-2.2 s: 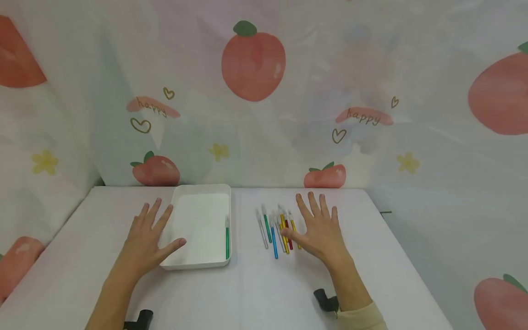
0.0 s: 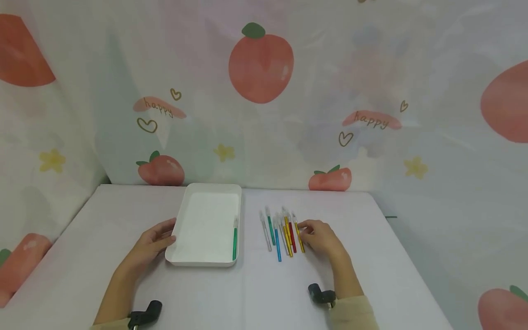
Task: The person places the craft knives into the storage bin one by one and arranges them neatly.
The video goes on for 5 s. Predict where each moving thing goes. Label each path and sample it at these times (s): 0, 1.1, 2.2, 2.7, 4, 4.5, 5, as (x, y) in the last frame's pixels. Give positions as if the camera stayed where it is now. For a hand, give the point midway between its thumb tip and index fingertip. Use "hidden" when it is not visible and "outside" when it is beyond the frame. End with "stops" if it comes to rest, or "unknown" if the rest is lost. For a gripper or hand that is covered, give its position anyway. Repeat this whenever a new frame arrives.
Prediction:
green craft knife: (235, 238) (227, 246) (295, 218) (269, 224) (208, 229) (191, 235) (186, 236)
right hand: (308, 231) (241, 228) (308, 203) (279, 206) (218, 214) (210, 217) (200, 227)

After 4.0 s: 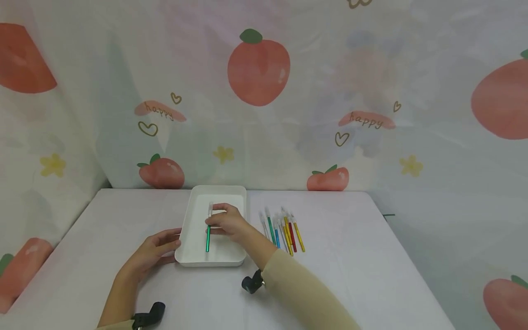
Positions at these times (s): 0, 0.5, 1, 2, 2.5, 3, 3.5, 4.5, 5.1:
green craft knife: (209, 229) (192, 236) (187, 236) stops
silver craft knife: (265, 229) (265, 229) (265, 229) (265, 229) (265, 232) (266, 234) (264, 231) (235, 225) (218, 230)
right hand: (218, 214) (211, 218) (200, 227) (262, 212) (271, 223) (270, 223) (269, 221) (243, 216) (226, 221)

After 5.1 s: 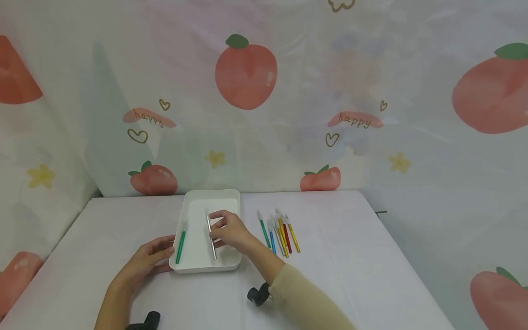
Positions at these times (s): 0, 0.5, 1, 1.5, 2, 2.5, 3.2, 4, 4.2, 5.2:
silver craft knife: (210, 235) (204, 240) (200, 245) (195, 245) (186, 247) stops
right hand: (219, 225) (214, 231) (210, 236) (206, 236) (198, 238) (201, 234) (232, 221) (265, 216) (265, 218) (266, 235)

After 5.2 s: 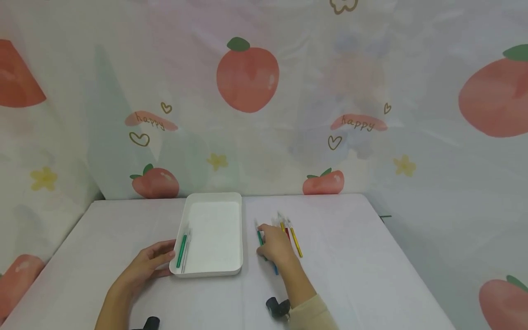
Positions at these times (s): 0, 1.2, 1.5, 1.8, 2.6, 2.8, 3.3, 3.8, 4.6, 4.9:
green craft knife: (261, 239) (251, 232) (245, 230) (240, 230) (220, 234) (217, 235) (208, 240) (204, 244) (199, 250) (196, 251)
right hand: (267, 239) (260, 232) (253, 230) (247, 229) (229, 234) (225, 235) (217, 240) (213, 245) (207, 250) (205, 250)

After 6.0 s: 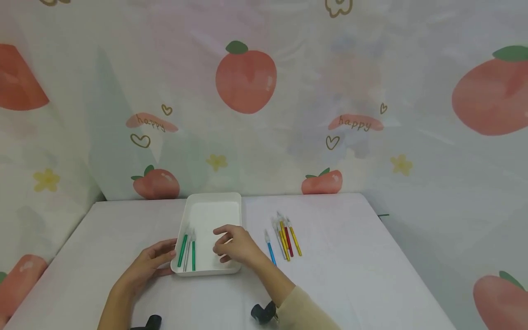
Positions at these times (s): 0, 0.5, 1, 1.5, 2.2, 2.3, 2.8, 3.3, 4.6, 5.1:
blue craft knife: (271, 253) (271, 253) (271, 253) (272, 254) (268, 251) (268, 252) (266, 251) (258, 248) (229, 235) (217, 237)
right hand: (224, 240) (248, 241) (271, 246) (278, 251) (275, 253) (276, 253) (276, 254) (267, 250) (237, 236) (225, 237)

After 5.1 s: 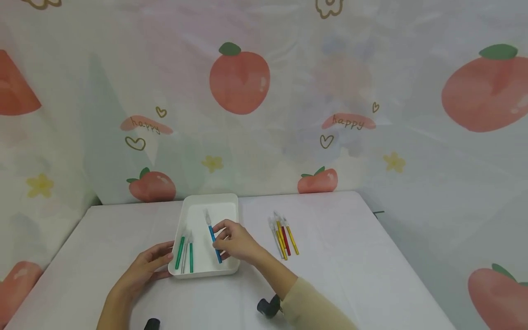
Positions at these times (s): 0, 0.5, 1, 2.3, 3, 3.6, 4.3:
blue craft knife: (214, 237) (205, 241) (199, 244) (197, 252) stops
right hand: (222, 238) (213, 240) (208, 242) (207, 250) (205, 251) (209, 244) (233, 234)

